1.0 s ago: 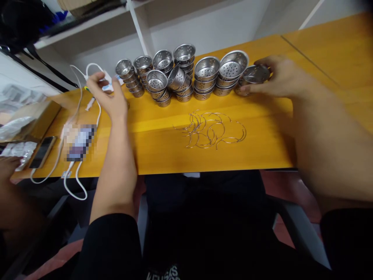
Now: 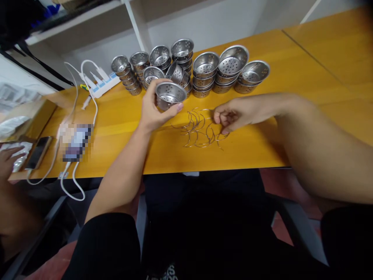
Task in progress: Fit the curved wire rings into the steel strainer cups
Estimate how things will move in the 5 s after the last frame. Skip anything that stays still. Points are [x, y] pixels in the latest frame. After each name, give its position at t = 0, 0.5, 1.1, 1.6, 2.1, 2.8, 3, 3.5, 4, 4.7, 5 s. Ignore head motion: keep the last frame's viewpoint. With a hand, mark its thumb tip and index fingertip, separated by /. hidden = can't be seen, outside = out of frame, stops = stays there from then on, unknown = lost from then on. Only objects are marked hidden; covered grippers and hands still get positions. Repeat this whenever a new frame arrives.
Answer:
perforated steel strainer cup: [170, 96] [185, 112] [186, 109] [179, 101] [172, 99] [172, 99] [173, 98] [173, 98] [176, 100] [179, 102] [176, 100]
curved wire ring: hidden hidden hidden [199, 123] [209, 101] [212, 91] [212, 91] [213, 90] [212, 90] [209, 78] [191, 68]
left hand: [177, 110]/[169, 85] [193, 124]/[188, 108] [190, 115]/[189, 106] [189, 113]/[179, 90] [182, 116]/[175, 92] [183, 115]/[174, 88] [184, 114]/[174, 88] [183, 115]/[176, 87] [186, 116]/[178, 90] [188, 117]/[180, 89] [189, 116]/[179, 87]
right hand: [205, 126]/[210, 119] [205, 121]/[197, 115] [202, 126]/[195, 125] [198, 122]/[200, 124] [202, 107]/[210, 101] [204, 98]/[212, 93] [204, 96]/[211, 94] [204, 93]/[213, 92] [204, 95]/[213, 93] [204, 83]/[207, 83] [176, 70]/[189, 71]

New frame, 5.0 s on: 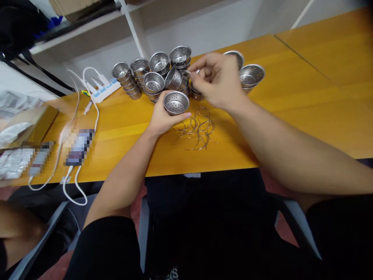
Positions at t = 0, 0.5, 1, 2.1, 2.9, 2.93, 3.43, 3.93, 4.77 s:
curved wire ring: [190, 73] [185, 92] [186, 91] [186, 99] [184, 107] [184, 107] [181, 106] [180, 101] hidden
left hand: [189, 118]/[178, 91] [188, 116]/[178, 91] [184, 117]/[176, 89] [190, 123]/[179, 95] [186, 122]/[181, 99] [186, 122]/[181, 99] [186, 121]/[180, 98] [184, 118]/[176, 92] [188, 123]/[176, 86]
right hand: [176, 75]/[188, 76] [174, 96]/[182, 95] [175, 97]/[185, 96] [175, 104]/[182, 101] [175, 114]/[187, 107] [175, 115]/[187, 107] [173, 112]/[182, 106] [182, 108]/[182, 106] [174, 121]/[168, 93]

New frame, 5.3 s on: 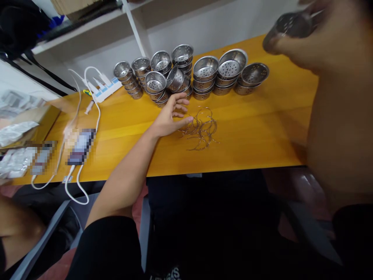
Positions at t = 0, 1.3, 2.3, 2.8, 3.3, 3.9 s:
perforated steel strainer cup: [288, 31] [264, 64] stops
perforated steel strainer cup: hidden hidden [124, 78] [137, 90] [156, 107] [177, 116]
perforated steel strainer cup: [122, 70] [122, 70] [121, 70] [135, 80] [156, 95] [179, 106]
left hand: [189, 121]/[187, 96] [190, 119]/[182, 113] [139, 74]/[113, 78] unknown
right hand: [264, 62]/[280, 20] [294, 22]/[275, 41] [317, 21]/[274, 48] [302, 29]/[273, 49] [300, 25]/[277, 44] [192, 120]/[185, 115]

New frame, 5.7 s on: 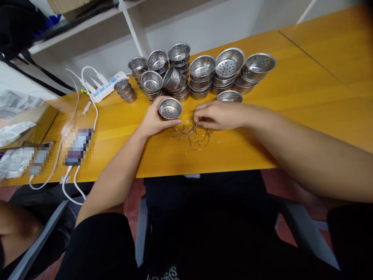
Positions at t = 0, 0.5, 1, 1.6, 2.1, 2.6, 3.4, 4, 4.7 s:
curved wire ring: [195, 124] [198, 117] [200, 97] [182, 90] [179, 98] [176, 106] [176, 109] [176, 100] [172, 101]
left hand: [181, 126]/[173, 100] [178, 124]/[169, 98] [175, 120]/[168, 93] [185, 120]/[171, 90] [186, 122]/[173, 92] [180, 122]/[174, 95] [182, 120]/[173, 94] [177, 117]/[167, 90] [175, 120]/[167, 91]
right hand: [198, 125]/[201, 126] [201, 120]/[201, 116] [197, 98]/[198, 98] [173, 93]/[184, 93] [174, 102]/[178, 101] [170, 114]/[176, 108] [169, 120]/[181, 110] [174, 107]/[177, 103] [177, 112]/[168, 103]

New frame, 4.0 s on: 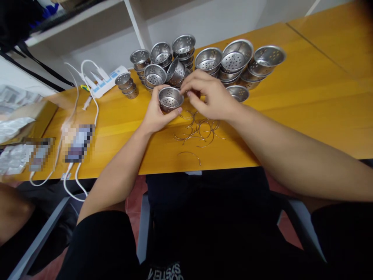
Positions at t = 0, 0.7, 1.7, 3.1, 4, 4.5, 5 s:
perforated steel strainer cup: [171, 99] [170, 98] [144, 105] stops
perforated steel strainer cup: [237, 94] [237, 94] [237, 94] [172, 101] [174, 99] [174, 97] [173, 100]
curved wire ring: hidden hidden hidden hidden [204, 108] [200, 109] [193, 95]
left hand: [180, 112]/[170, 85] [178, 116]/[169, 86] [152, 116]/[141, 94] [177, 115]/[171, 94] [180, 114]/[171, 93] [181, 112]/[173, 88] [183, 114]/[174, 91]
right hand: [178, 102]/[180, 98] [180, 107]/[171, 98] [217, 47]/[212, 55] [194, 114]/[192, 108] [206, 111]/[201, 109] [203, 110]/[203, 111] [182, 88]/[188, 88]

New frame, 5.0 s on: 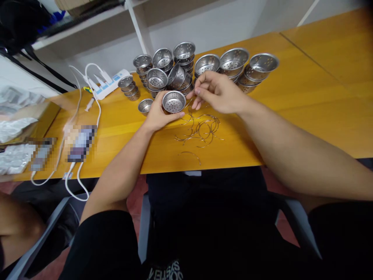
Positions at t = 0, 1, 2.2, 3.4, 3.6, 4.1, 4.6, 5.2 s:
perforated steel strainer cup: [174, 102] [171, 99] [181, 106] [179, 105] [179, 105] [175, 103] [174, 102] [149, 89]
curved wire ring: [193, 97] [185, 95] [189, 98] [184, 106] [184, 106] [182, 99] [180, 101] hidden
left hand: [183, 116]/[174, 94] [182, 111]/[173, 89] [192, 121]/[181, 93] [185, 119]/[182, 97] [186, 119]/[181, 97] [183, 117]/[177, 92] [181, 119]/[174, 91] [158, 105]/[147, 80]
right hand: [183, 91]/[189, 91] [182, 94]/[186, 89] [178, 100]/[189, 99] [177, 114]/[188, 106] [177, 113]/[188, 105] [175, 109]/[184, 98] [183, 110]/[179, 108] [184, 104]/[177, 78]

